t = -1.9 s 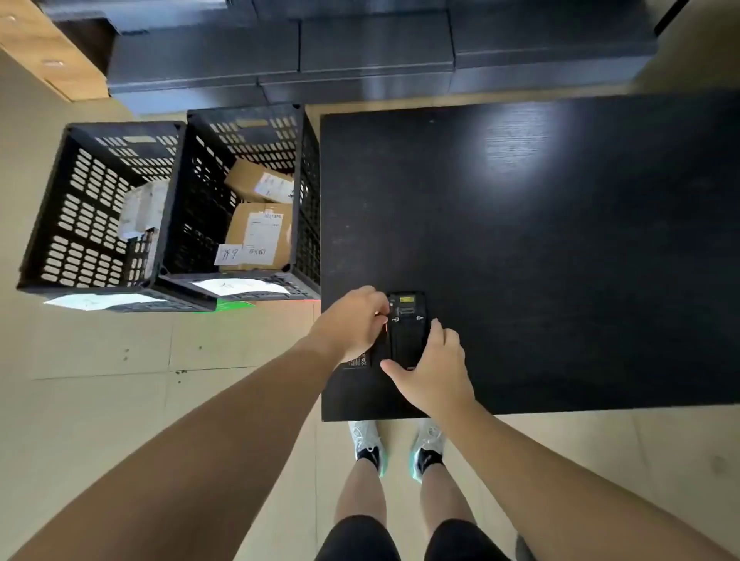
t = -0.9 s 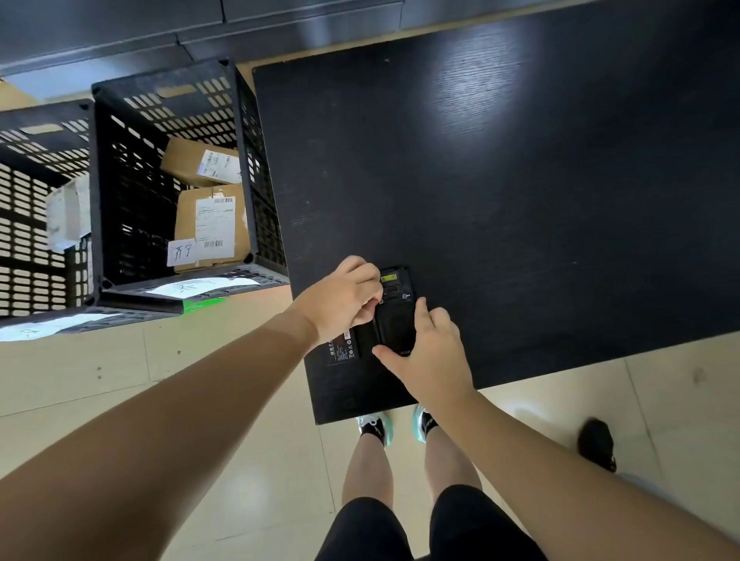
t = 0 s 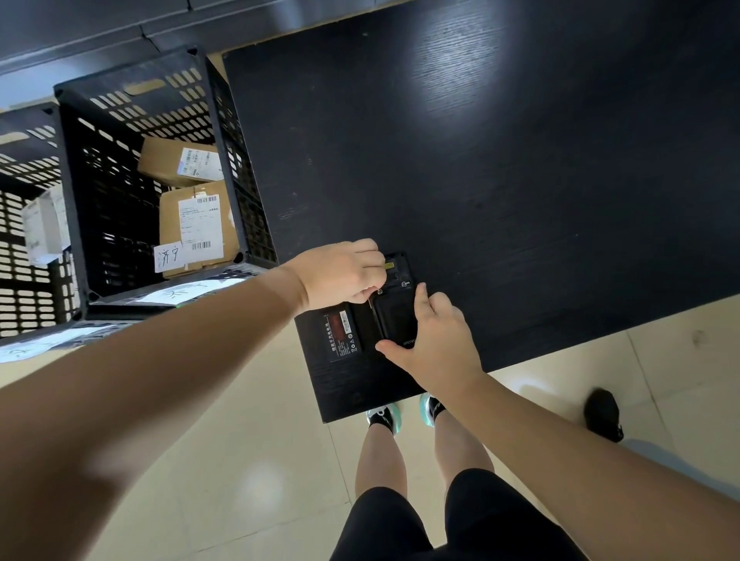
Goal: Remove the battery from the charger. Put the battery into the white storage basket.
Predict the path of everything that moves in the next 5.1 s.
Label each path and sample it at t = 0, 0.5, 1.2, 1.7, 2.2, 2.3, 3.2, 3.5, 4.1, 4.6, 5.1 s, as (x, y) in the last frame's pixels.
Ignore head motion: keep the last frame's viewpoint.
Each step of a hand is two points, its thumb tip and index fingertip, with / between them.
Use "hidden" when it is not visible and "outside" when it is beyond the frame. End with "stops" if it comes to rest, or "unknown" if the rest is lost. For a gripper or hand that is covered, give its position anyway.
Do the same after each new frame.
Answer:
black plastic battery cover: (397, 315) (397, 315) (397, 315) (397, 315) (397, 315) (397, 315) (398, 321) (399, 321) (430, 280) (473, 297) (476, 302)
left hand: (373, 277)/(364, 285) (377, 297)/(375, 277) (430, 319)/(360, 293) (431, 319)/(358, 295) (431, 319)/(356, 295) (432, 319)/(356, 295) (426, 351)/(379, 304) (400, 334)/(379, 307) (426, 298)/(397, 268) (478, 319)/(455, 294) (481, 322)/(448, 285)
right hand: (379, 335)/(424, 275) (403, 311)/(430, 271) (415, 287)/(413, 288) (412, 279)/(408, 278) (407, 277)/(404, 280) (409, 274)/(405, 278) (404, 303)/(392, 287) (407, 299)/(403, 273) (447, 275)/(454, 263) (490, 294)/(495, 282) (490, 292)/(494, 281)

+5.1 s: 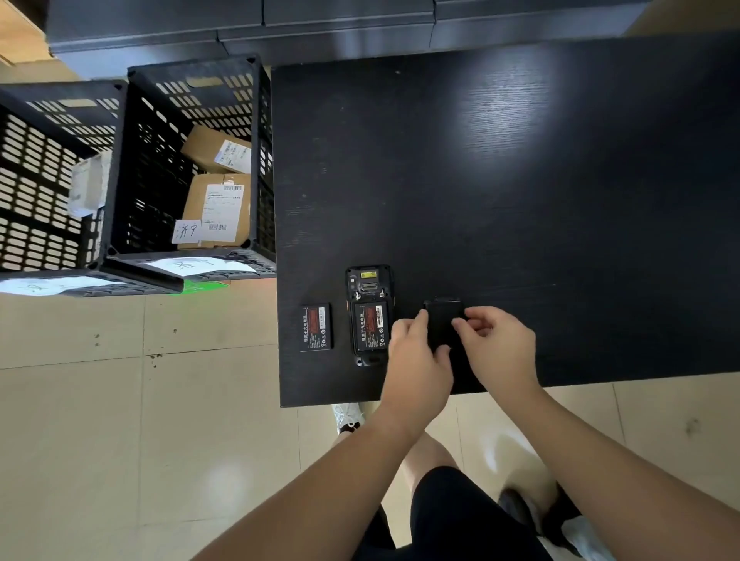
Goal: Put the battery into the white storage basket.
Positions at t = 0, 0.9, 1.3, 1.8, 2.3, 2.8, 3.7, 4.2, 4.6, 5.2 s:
black battery with red and white label: (370, 326) (370, 326) (372, 325) (370, 325) (371, 325) (407, 282) outside outside outside outside
left hand: (442, 342)/(420, 303) (359, 351)/(350, 320) (357, 347)/(342, 323) (366, 353)/(350, 323) (364, 341)/(360, 335) (391, 301)/(392, 284) outside outside outside outside
right hand: (459, 318)/(465, 309) (384, 341)/(389, 313) (389, 353)/(398, 325) (390, 345)/(396, 317) (384, 337)/(391, 323) (415, 302)/(426, 285) outside outside outside outside

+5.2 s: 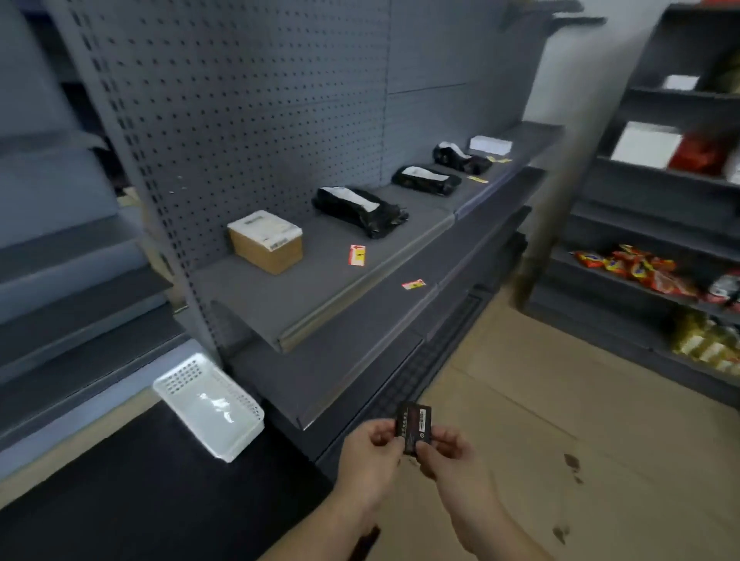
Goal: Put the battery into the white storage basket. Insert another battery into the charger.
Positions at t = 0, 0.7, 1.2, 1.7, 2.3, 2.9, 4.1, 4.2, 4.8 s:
black battery with red and white label: (413, 428) (236, 426) (227, 422) (232, 424) (219, 422) hidden hidden hidden hidden
left hand: (401, 445)/(403, 430) (233, 444)/(232, 434) (215, 442)/(216, 428) (223, 431)/(225, 431) (196, 457)/(197, 446) outside unknown
right hand: (418, 455)/(421, 442) (252, 438)/(250, 425) (235, 418)/(239, 415) (239, 425)/(245, 425) (226, 424)/(228, 424) outside unknown

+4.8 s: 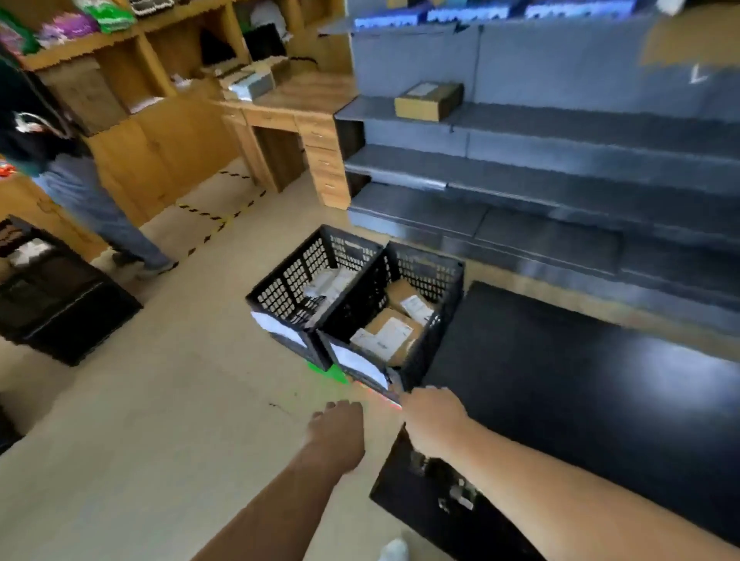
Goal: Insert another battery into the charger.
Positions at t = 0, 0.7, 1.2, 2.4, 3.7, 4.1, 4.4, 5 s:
black battery with red and white label: (419, 463) (420, 454) (422, 454) (464, 479) stops
left hand: (354, 426)/(352, 414) (400, 460)/(406, 471) (410, 456)/(408, 454) (451, 486)/(452, 480) (452, 483)/(443, 470) (448, 488)/(442, 470) (482, 501)/(484, 488) (516, 529)/(502, 507)
right hand: (419, 416)/(408, 410) (419, 468)/(424, 468) (416, 462)/(427, 467) (472, 504)/(478, 489) (469, 501)/(483, 495) (469, 498)/(483, 496) (528, 527)/(531, 519) (532, 534)/(544, 535)

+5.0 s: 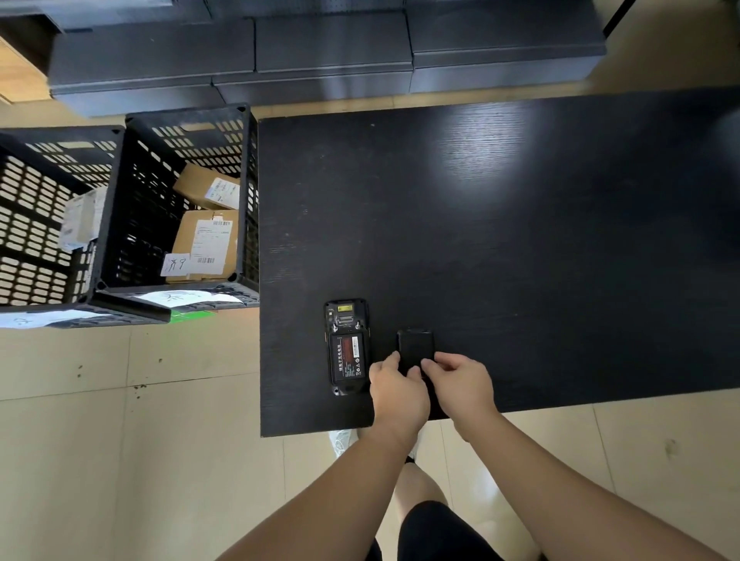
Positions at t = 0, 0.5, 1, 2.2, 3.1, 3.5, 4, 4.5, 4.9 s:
black plastic battery cover: (415, 353) (357, 345) (342, 354) (341, 360) (338, 356) (336, 356) stops
left hand: (411, 366)/(394, 352) (344, 350)/(335, 340) (332, 358)/(326, 350) (332, 367)/(326, 357) (334, 333)/(322, 329) (336, 332)/(325, 329) (330, 326)/(329, 329) (310, 325)/(321, 330) (325, 331)/(328, 334)
right hand: (425, 360)/(435, 352) (370, 350)/(378, 341) (360, 357)/(367, 348) (362, 364)/(369, 354) (349, 335)/(370, 333) (342, 341)/(370, 333) (342, 345)/(365, 340) (342, 345)/(363, 342) (342, 343)/(367, 337)

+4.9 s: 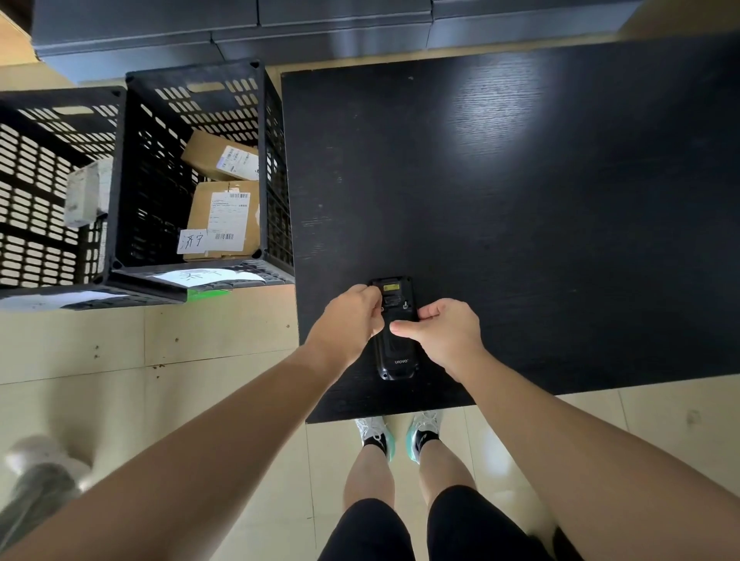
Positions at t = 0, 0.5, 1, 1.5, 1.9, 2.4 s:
left hand: (371, 311)/(374, 315) (409, 339)/(369, 314) (405, 337)/(373, 316) stops
right hand: (391, 324)/(415, 317) (418, 314)/(426, 308) (412, 304)/(411, 305) (414, 304)/(417, 307) (414, 307)/(419, 312) (425, 314)/(423, 312)

